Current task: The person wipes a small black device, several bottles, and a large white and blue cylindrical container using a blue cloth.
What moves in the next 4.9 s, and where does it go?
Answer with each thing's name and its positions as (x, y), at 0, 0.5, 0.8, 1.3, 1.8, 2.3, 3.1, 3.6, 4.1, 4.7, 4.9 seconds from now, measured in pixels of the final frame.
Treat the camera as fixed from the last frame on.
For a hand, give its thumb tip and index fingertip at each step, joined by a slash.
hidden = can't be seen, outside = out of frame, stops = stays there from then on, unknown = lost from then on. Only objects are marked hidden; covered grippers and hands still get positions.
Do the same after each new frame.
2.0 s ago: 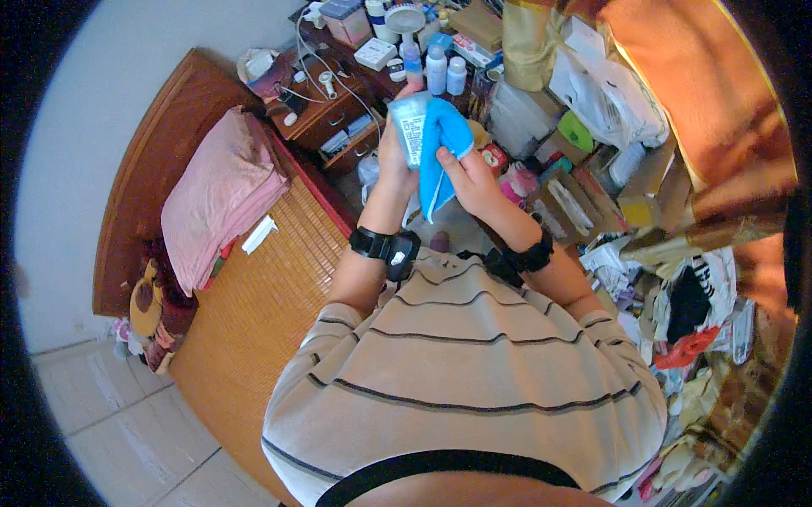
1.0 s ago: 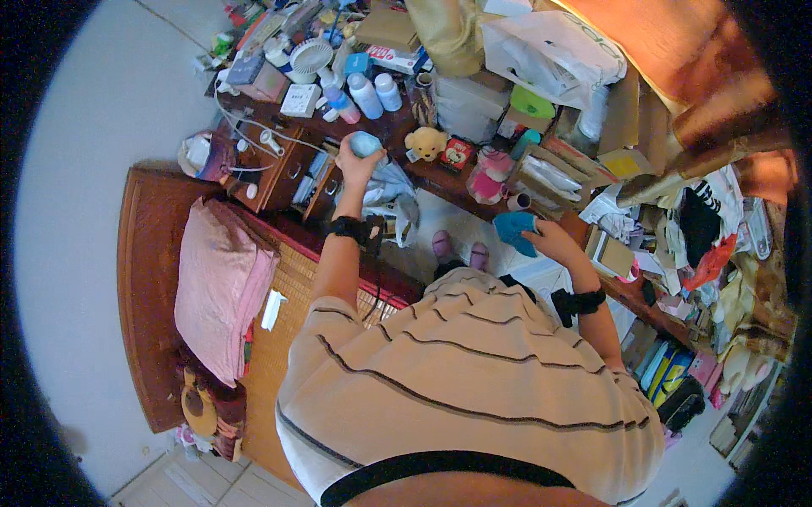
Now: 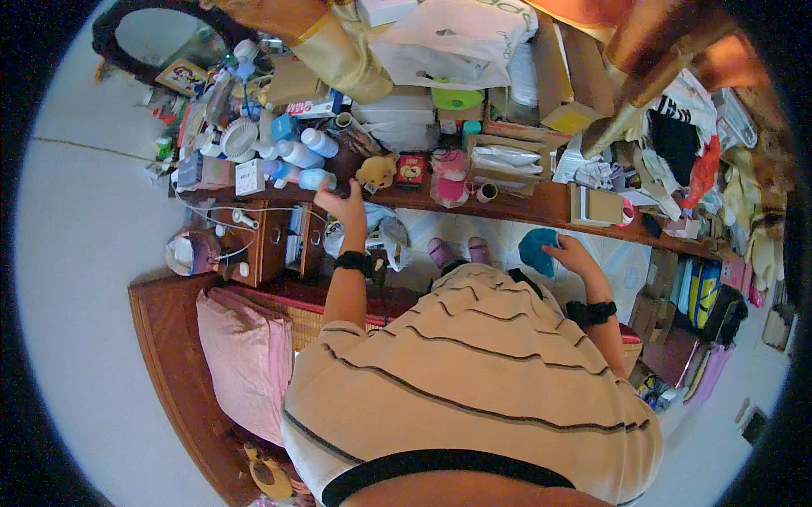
blue cloth: (538, 250) (545, 266) (548, 286) (561, 293) (535, 243) (493, 209) (424, 234) (477, 269) (506, 265) (514, 274) (509, 276)
tall teal spray can: (471, 129) (471, 129) (471, 129) (454, 133) (420, 159) (410, 204) hidden hidden (494, 312) (517, 321) (517, 316)
left hand: (355, 179)/(329, 179) (450, 137)/(444, 139) (466, 127)/(457, 134) (455, 127)/(454, 135) (403, 157)/(415, 156) (387, 202)/(402, 197) (392, 250)/(405, 238) (459, 273)/(465, 260) (472, 328)/(485, 302) (519, 334)/(487, 296) (520, 320)/(460, 291)
right hand: (544, 249)/(545, 245) (551, 268)/(553, 265) (554, 289)/(554, 284) (565, 295)/(565, 291) (549, 252)/(549, 246) (500, 204)/(512, 200) (457, 215)/(445, 167) (493, 286)/(461, 251) (522, 279)/(490, 251) (529, 285)/(499, 273) (520, 289)/(495, 276)

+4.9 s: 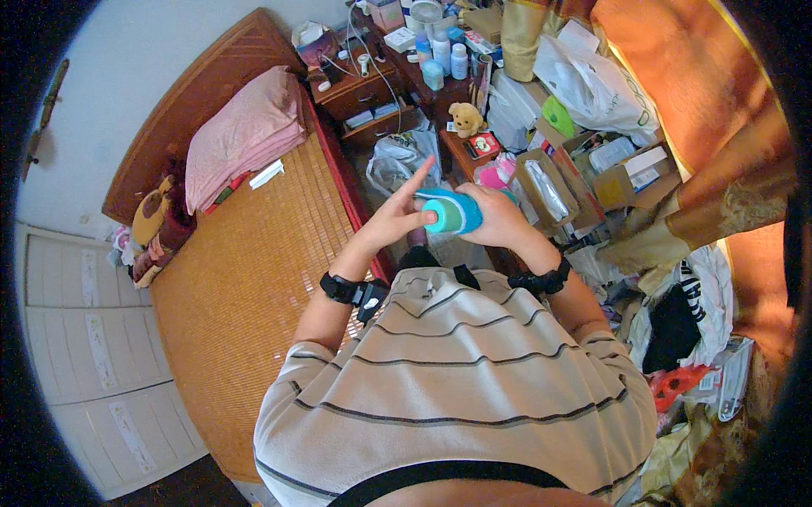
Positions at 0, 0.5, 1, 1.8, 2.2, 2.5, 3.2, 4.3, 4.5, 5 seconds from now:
blue cloth: (466, 210) (443, 192) (475, 142) (428, 153) (462, 118) (483, 103) (523, 85) (476, 131) (469, 129) (431, 166)
tall teal spray can: (441, 215) (436, 200) (447, 199) (482, 136) (485, 141) (491, 147) (476, 149) (448, 192) (447, 185) (470, 120)
left hand: (440, 219)/(431, 160) (418, 189)/(416, 166) (455, 234)/(443, 192) (463, 212)/(453, 196) (463, 205)/(449, 175) (472, 219)/(466, 200) (465, 219)/(469, 207) (442, 224)/(458, 210) (449, 218)/(453, 205) (446, 202)/(443, 195)
right hand: (461, 232)/(458, 195) (431, 221)/(444, 170) (509, 118)/(485, 111) (464, 157)/(463, 144) (500, 113)/(496, 103) (512, 110)/(513, 94) (501, 104)/(517, 93) (500, 101)/(473, 93) (488, 101)/(473, 94) (448, 138)/(445, 129)

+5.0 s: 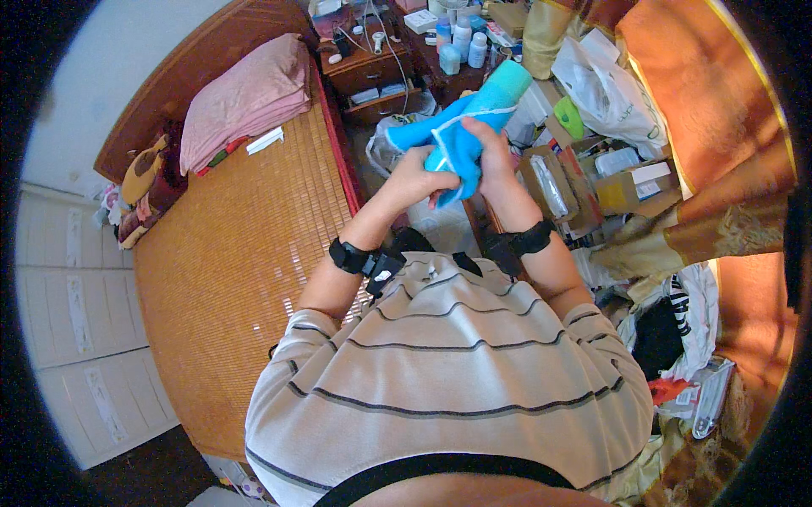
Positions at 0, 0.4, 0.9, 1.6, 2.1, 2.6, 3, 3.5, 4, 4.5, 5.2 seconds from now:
blue cloth: (447, 143) (513, 99) (470, 111) (407, 160) (456, 126) (423, 148) (428, 170) (434, 180) (451, 229) (445, 201) (444, 191)
tall teal spray can: (492, 104) (472, 171) (444, 157) (462, 134) (451, 181) (462, 102) (453, 117) (387, 133) (411, 156) (399, 140) (406, 137)
left hand: (457, 181)/(454, 174) (448, 194)/(483, 193) (437, 200)/(432, 192) (406, 201)/(434, 210) (432, 222)/(451, 206) (446, 191)/(431, 162) (443, 203)/(443, 175) (420, 142)/(401, 117) (407, 146)/(403, 112) (406, 130)/(394, 111) (432, 137)/(406, 111)
right hand: (469, 118)/(465, 110) (573, 94)/(521, 55) (500, 82)/(484, 83) (459, 158)/(424, 124) (502, 121)/(471, 87) (430, 138)/(441, 117) (430, 172)/(440, 137) (424, 193)/(432, 155) (462, 208)/(426, 199) (431, 201)/(430, 174) (438, 182)/(443, 155)

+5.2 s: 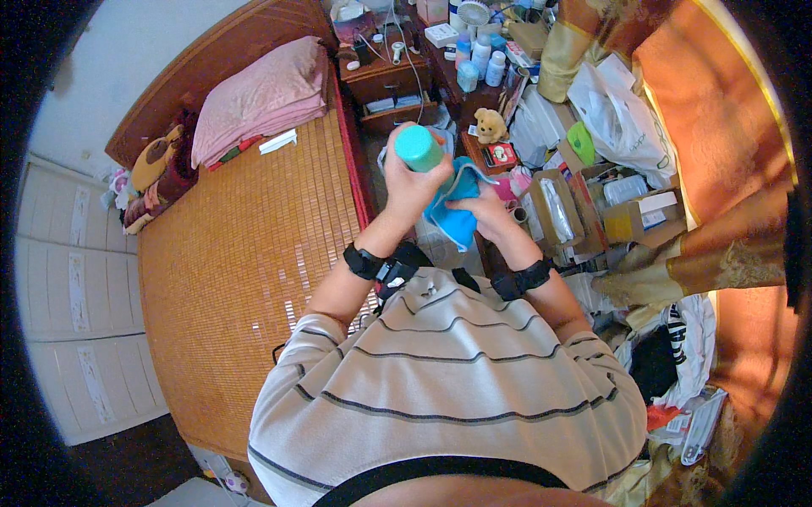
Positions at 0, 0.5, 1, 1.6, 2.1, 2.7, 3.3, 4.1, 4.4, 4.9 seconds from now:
blue cloth: (454, 209) (463, 205) (489, 224) (516, 257) (486, 314) (444, 334) (453, 335) (461, 331) (477, 321) (514, 291)
tall teal spray can: (422, 155) (427, 153) (473, 152) (521, 114) (551, 147) (560, 176) stops
left hand: (448, 156)/(424, 128) (451, 159)/(427, 124) (481, 167)/(469, 135) (512, 143)/(510, 119) (539, 177)/(548, 159) (540, 194)/(554, 182) (534, 202)/(545, 197) (530, 204)/(538, 202) (524, 191)/(534, 185) (494, 38)/(498, 32)
right hand: (449, 200)/(456, 173) (469, 188)/(456, 180) (491, 208)/(487, 204) (509, 254)/(513, 256) (482, 306)/(489, 315) (446, 325)/(449, 331) (453, 327)/(458, 330) (462, 323)/(467, 328) (478, 313)/(485, 324) (512, 276)/(526, 280)

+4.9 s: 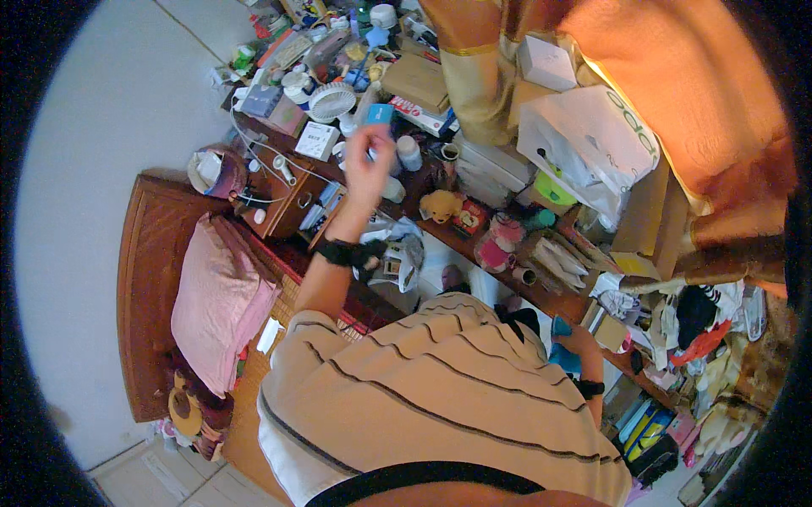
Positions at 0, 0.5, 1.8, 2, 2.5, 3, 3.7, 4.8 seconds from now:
blue cloth: (562, 346) (568, 329) (487, 136) (399, 189) (470, 395) (466, 370) (468, 371) (486, 396)
white tumbler with navy band: (299, 87) (295, 83) (273, 158) (361, 311) (453, 440) (438, 431) (447, 455) (476, 475)
left hand: (388, 145)/(386, 133) (306, 76)/(284, 74) (192, 131)/(189, 100) (261, 236)/(255, 184) (374, 385)/(367, 336) (377, 400)/(342, 381) (394, 440)/(359, 405) (452, 436)/(384, 434)
right hand: (555, 339)/(565, 325) (556, 323)/(563, 306) (532, 163)/(497, 137) (424, 220)/(400, 214) (495, 370)/(449, 356) (454, 392)/(441, 342) (458, 387)/(460, 367) (489, 357)/(452, 369)

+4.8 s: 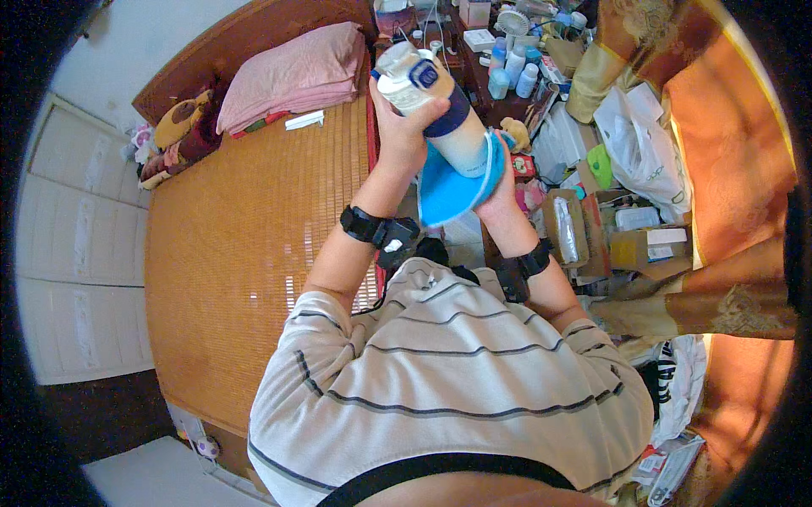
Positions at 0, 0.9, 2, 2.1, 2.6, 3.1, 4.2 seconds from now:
blue cloth: (454, 190) (444, 181) (451, 187) (453, 154) (475, 164) (467, 173) (482, 105)
white tumbler with navy band: (438, 112) (423, 96) (419, 121) (416, 103) (449, 110) (458, 130) (511, 154)
left hand: (443, 103)/(403, 67) (442, 94)/(395, 55) (412, 105)/(417, 81) (433, 105)/(410, 81) (468, 142)/(446, 86) (415, 109)/(415, 85) (452, 211)/(491, 194)
right hand: (498, 133)/(463, 127) (476, 134)/(443, 131) (442, 166)/(430, 141) (429, 164)/(436, 122) (451, 167)/(464, 117) (450, 151)/(457, 117) (566, 150)/(514, 108)

